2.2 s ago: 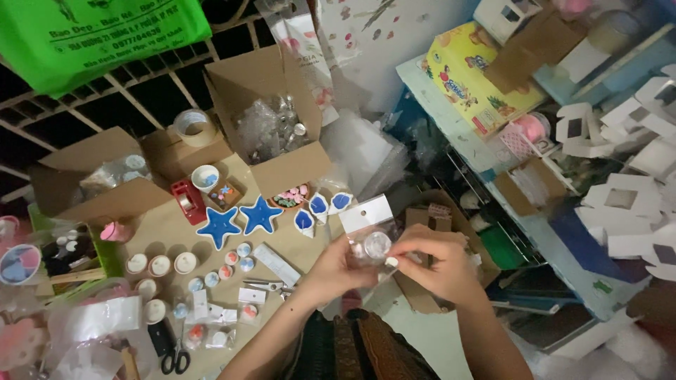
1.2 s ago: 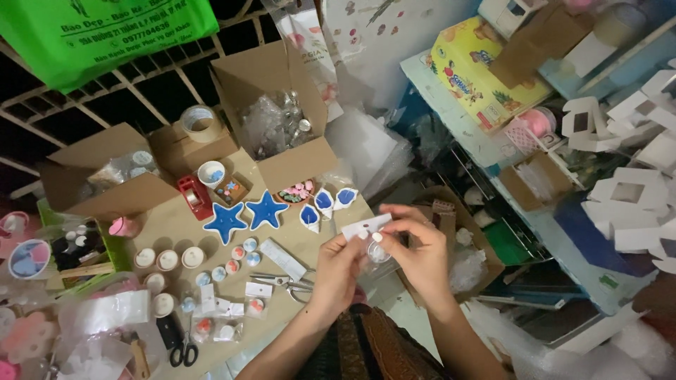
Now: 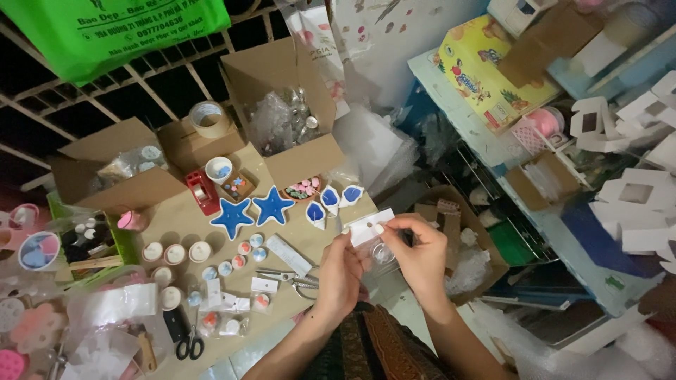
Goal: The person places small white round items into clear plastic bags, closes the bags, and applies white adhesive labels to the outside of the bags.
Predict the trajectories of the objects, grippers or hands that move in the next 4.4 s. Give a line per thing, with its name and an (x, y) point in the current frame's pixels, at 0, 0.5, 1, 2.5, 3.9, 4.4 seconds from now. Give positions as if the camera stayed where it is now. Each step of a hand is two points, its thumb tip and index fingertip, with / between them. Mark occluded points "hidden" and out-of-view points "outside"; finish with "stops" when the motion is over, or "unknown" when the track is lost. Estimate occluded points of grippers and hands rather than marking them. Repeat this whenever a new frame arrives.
clear header bag containing a small round candle: (376, 240) (375, 241) (370, 242) (247, 286) (246, 280) (246, 280)
white adhesive label strip: (288, 255) (288, 255) (288, 255) (288, 255) (241, 313) (229, 315)
left hand: (345, 234)/(364, 229) (343, 234)/(362, 231) (358, 241)/(368, 247) outside/(144, 375) (194, 305)/(201, 298) (178, 328)/(183, 326)
right hand: (384, 230)/(387, 223) (381, 229)/(385, 223) (374, 233)/(383, 228) (214, 285)/(214, 281) (219, 319)/(216, 306) (255, 258)/(261, 242)

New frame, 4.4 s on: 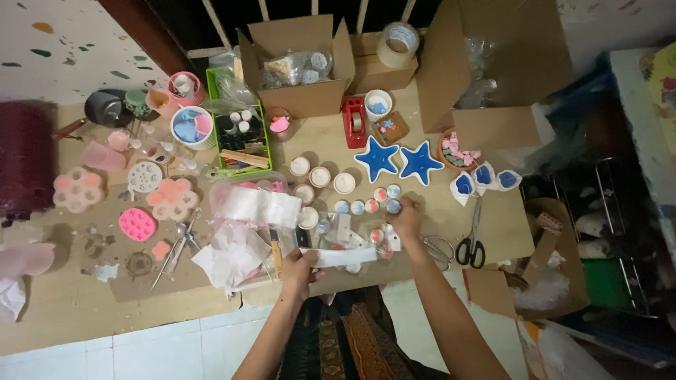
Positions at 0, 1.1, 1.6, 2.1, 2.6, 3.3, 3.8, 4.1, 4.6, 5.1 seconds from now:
white adhesive label strip: (344, 256) (380, 219) (365, 238) (368, 276) (381, 283) (374, 280) (379, 259) (379, 263) (342, 279) (400, 264)
small round blue and white candle: (393, 207) (356, 244) hidden hidden hidden hidden hidden hidden hidden hidden
clear plastic bag with white header: hidden hidden hidden (281, 214) (277, 207) (286, 212) (282, 226) (335, 240) (292, 230) (332, 241)
left hand: (315, 254)/(317, 254) (340, 240)/(350, 228) (346, 249)/(346, 239) (323, 250)/(323, 238) (291, 224)/(289, 218) (311, 237)/(306, 228) (337, 251)/(335, 247) (337, 227)/(324, 207) (348, 243)/(350, 232) (346, 231)/(334, 222)
right hand: (385, 214)/(396, 200) (355, 256)/(362, 239) (348, 265)/(362, 234) (365, 262)/(361, 253) (377, 266)/(379, 260) (371, 263)/(363, 256) (383, 245)/(369, 235) (388, 256)/(373, 243) (342, 282)/(334, 247) (403, 262)/(397, 253)

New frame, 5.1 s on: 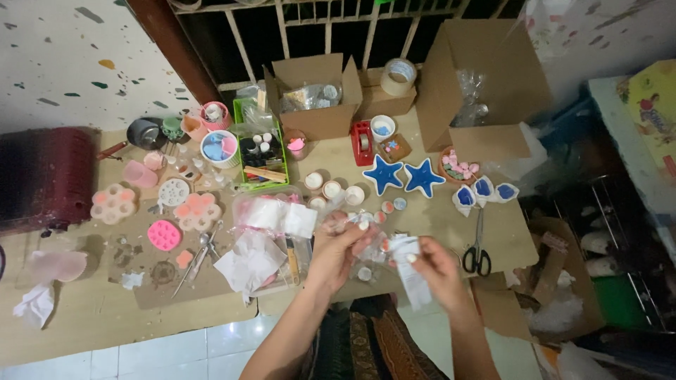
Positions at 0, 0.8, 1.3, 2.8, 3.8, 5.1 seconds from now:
white adhesive label strip: (410, 271) (388, 261) (383, 271) (386, 261) (383, 257) (402, 261)
clear plastic bag with white header: (349, 232) (350, 225) (351, 217) (350, 235) (366, 248) (384, 246)
left hand: (360, 226)/(349, 219) (370, 237)/(366, 231) (377, 244)/(367, 230) (364, 244)/(363, 239) (358, 257)/(358, 251) (373, 250)/(374, 243)
right hand: (412, 260)/(407, 252) (390, 254)/(390, 239) (382, 257)/(384, 238) (404, 269)/(397, 254) (408, 263)/(412, 274) (425, 281)/(422, 276)

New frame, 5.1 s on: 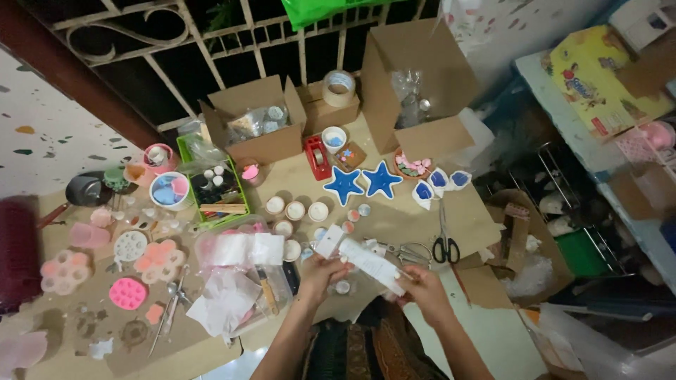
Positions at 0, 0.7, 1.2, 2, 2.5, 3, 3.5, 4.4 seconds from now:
white adhesive label strip: (372, 265) (422, 234) (428, 235) (410, 236) (419, 235) stops
small round blue and white candle: hidden hidden hidden (380, 212) (451, 187) (518, 214) hidden hidden
clear plastic bag with white header: (352, 254) (389, 225) (392, 223) (376, 214) (451, 197) (512, 211) (548, 216) (617, 195)
left hand: (343, 260)/(343, 252) (379, 230)/(379, 232) (382, 228)/(383, 228) (370, 228)/(373, 226) (398, 219)/(410, 227) (481, 201)/(481, 203) (516, 201)/(514, 189) (589, 200)/(603, 185)
right hand: (396, 279)/(393, 275) (442, 247)/(440, 239) (452, 247)/(452, 251) (422, 243)/(429, 229) (467, 226)/(464, 220) (549, 208)/(540, 202) (562, 198)/(554, 200) (634, 207)/(651, 197)

